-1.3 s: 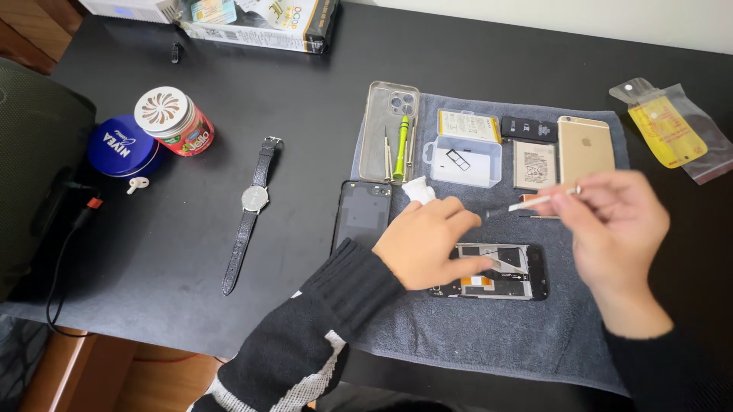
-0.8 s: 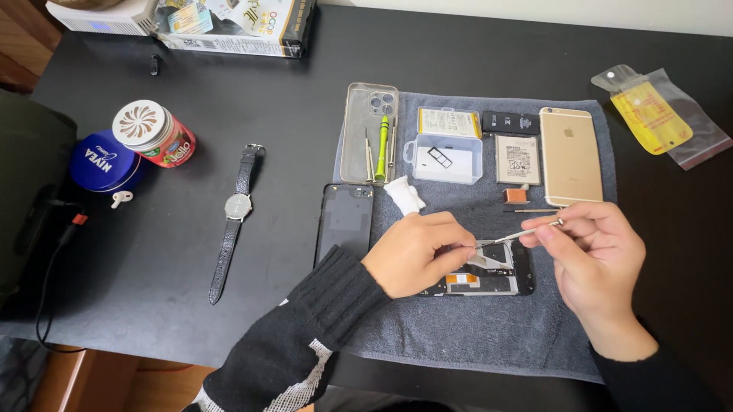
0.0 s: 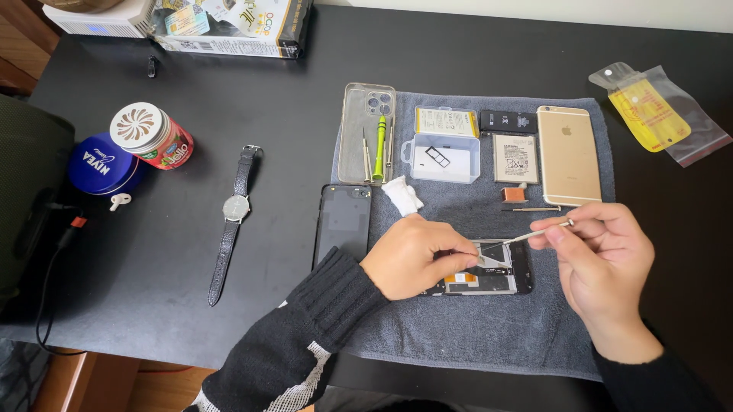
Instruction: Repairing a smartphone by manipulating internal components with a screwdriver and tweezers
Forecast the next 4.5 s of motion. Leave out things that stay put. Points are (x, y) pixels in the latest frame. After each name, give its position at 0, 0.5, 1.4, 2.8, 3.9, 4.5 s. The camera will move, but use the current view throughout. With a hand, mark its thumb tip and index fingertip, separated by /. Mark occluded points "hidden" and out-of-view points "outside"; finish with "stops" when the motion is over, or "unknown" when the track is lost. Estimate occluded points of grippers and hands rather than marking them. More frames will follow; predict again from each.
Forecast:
silver precision screwdriver: (530, 236) (525, 245) (522, 247) (573, 226) (569, 241) (568, 242)
left hand: (472, 260)/(477, 259) (472, 257)/(478, 254) (470, 264)/(467, 263) (459, 246)/(455, 250) (453, 245)/(436, 258) (452, 245)/(436, 259)
right hand: (553, 230)/(569, 219) (545, 242)/(567, 234) (541, 244)/(560, 235) (589, 229)/(606, 217) (576, 243)/(578, 237) (573, 243)/(574, 237)

